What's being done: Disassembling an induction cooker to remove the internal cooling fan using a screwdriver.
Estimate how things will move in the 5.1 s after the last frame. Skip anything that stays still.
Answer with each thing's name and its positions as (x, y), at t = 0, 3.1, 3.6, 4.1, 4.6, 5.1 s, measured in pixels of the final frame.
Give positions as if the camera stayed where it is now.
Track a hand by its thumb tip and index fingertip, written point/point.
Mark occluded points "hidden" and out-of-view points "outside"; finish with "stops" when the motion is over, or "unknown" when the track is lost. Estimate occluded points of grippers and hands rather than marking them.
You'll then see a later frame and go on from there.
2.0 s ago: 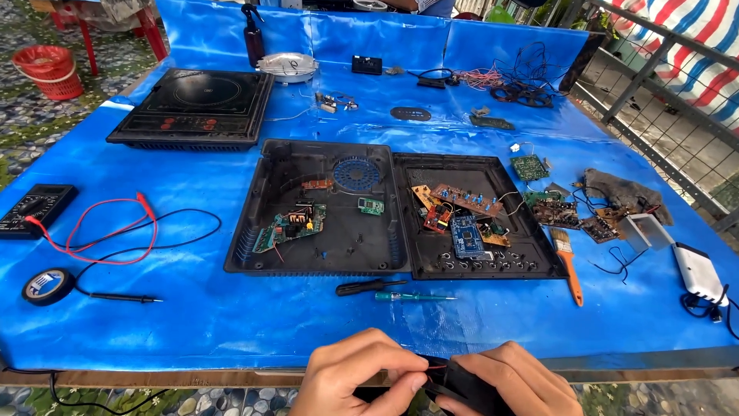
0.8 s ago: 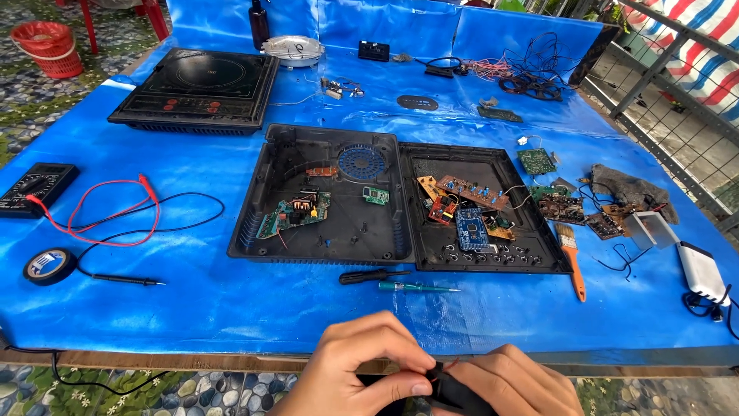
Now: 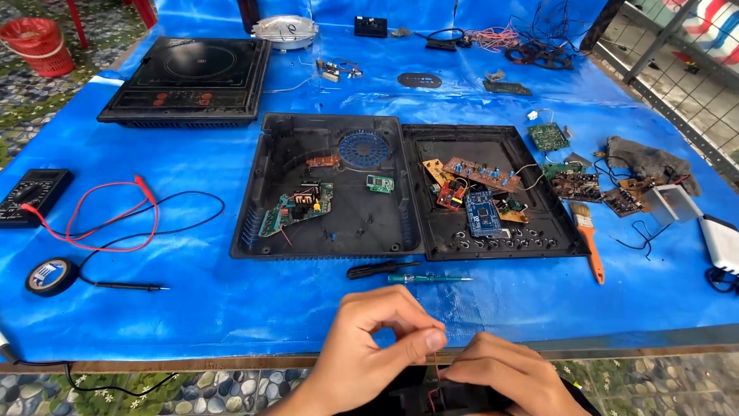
black square cooling fan with red and black wires: (453, 400) hidden hidden hidden (415, 133) (407, 122)

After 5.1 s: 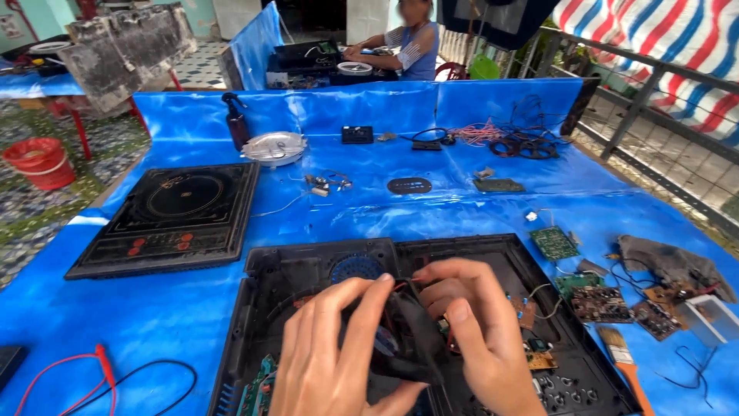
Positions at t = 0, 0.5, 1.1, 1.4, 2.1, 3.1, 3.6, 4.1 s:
black square cooling fan with red and black wires: (406, 333) (416, 352) (411, 361) (429, 363) (385, 305) (376, 315) (387, 338) (393, 340)
left hand: (424, 364)/(387, 280) (430, 398)/(389, 286) (429, 415)/(402, 285) outside/(416, 294) (405, 352)/(350, 243) (335, 303)/(368, 250) (333, 316)/(386, 265) (352, 305)/(396, 268)
right hand: (453, 300)/(429, 274) (451, 313)/(440, 302) (580, 320)/(533, 248) (413, 415)/(413, 283) (467, 302)/(456, 331) (457, 304)/(459, 278) (447, 310)/(443, 291) (465, 303)/(451, 303)

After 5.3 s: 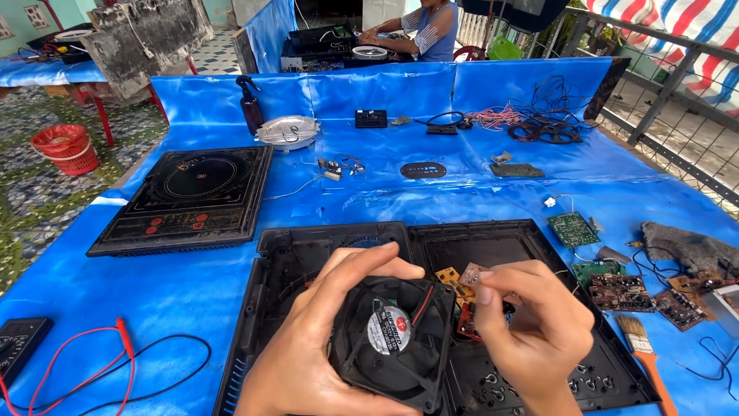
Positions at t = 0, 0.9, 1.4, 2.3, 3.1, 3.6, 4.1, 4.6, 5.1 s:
black square cooling fan with red and black wires: (393, 337) (393, 345) (385, 333) (395, 336) (401, 340) (407, 345) (404, 337) (414, 350) (419, 355)
left hand: outside/(400, 248) (421, 415)/(411, 260) (417, 402)/(393, 241) (427, 408)/(402, 243) (432, 412)/(409, 256) (431, 410)/(417, 269) (441, 409)/(410, 260) outside/(424, 280) outside/(435, 295)
right hand: (485, 282)/(485, 278) (478, 286)/(462, 286) (466, 291)/(461, 295) (475, 289)/(467, 289) (469, 295)/(468, 295) (469, 286)/(462, 283) (485, 300)/(484, 294) (473, 298)/(468, 296) (480, 302)/(471, 300)

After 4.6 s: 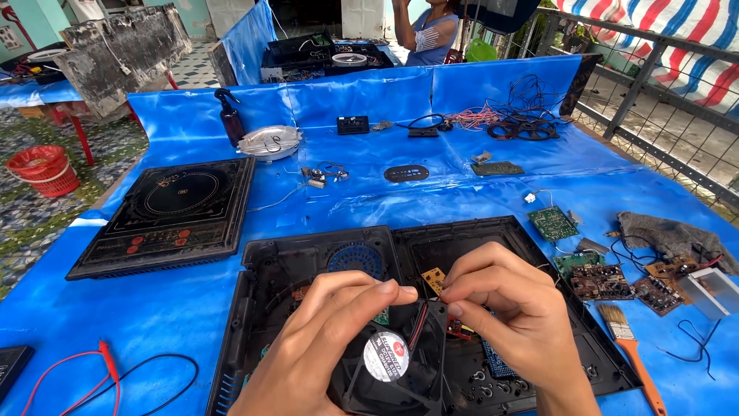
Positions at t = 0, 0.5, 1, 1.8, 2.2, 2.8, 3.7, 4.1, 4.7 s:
black square cooling fan with red and black wires: (390, 357) (396, 362) (402, 369) (387, 352) (379, 343) (380, 353) (390, 342) (391, 353) (404, 357)
left hand: outside/(395, 287) outside/(407, 301) outside/(415, 314) (419, 415)/(389, 284) (417, 407)/(379, 273) outside/(376, 271) (414, 399)/(403, 265) (414, 412)/(403, 270) outside/(413, 285)
right hand: (450, 301)/(444, 299) (456, 304)/(447, 303) (462, 316)/(449, 315) (450, 294)/(474, 257) (442, 300)/(472, 275) (444, 297)/(461, 292) (429, 296)/(420, 291) (437, 290)/(430, 291) (461, 279)/(453, 294)

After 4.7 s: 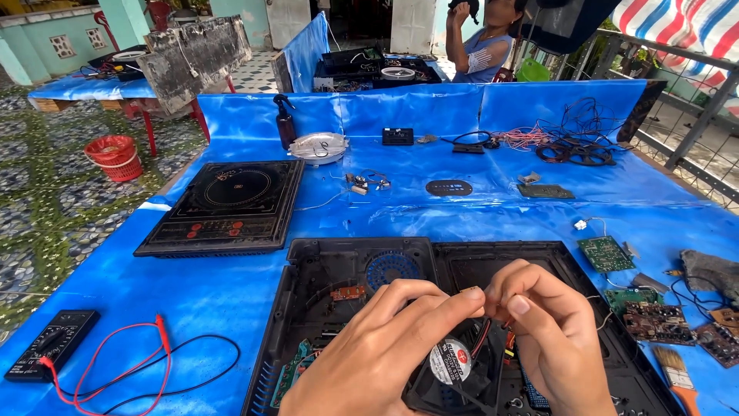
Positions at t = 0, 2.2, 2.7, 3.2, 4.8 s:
black square cooling fan with red and black wires: (454, 364) hidden hidden hidden (435, 360)
right hand: (513, 295)/(503, 310) (561, 343)/(522, 325) (517, 320)/(503, 320) (506, 318)/(501, 311) unknown

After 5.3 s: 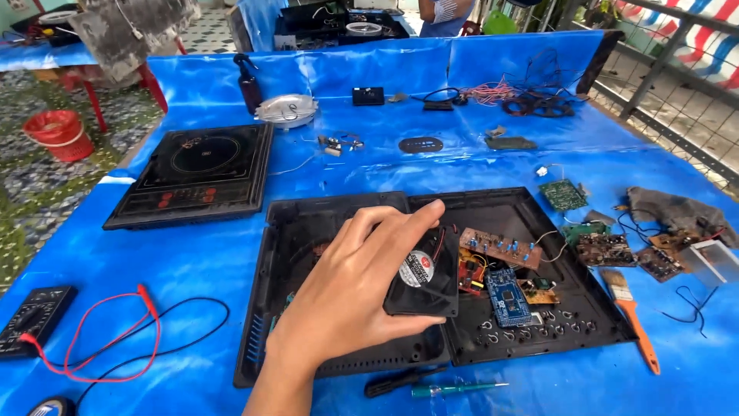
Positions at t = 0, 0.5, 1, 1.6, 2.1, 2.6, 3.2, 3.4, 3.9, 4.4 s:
black square cooling fan with red and black wires: (420, 272) (396, 261) (399, 235) (433, 241) (444, 238) stops
left hand: (443, 320)/(434, 208) (428, 308)/(396, 193) (432, 265)/(390, 177) (411, 241)/(409, 203) (403, 237)/(405, 227) (401, 237)/(404, 234) (399, 242)/(396, 243) (401, 240)/(401, 242) (402, 240)/(406, 230) (403, 244)/(407, 233)

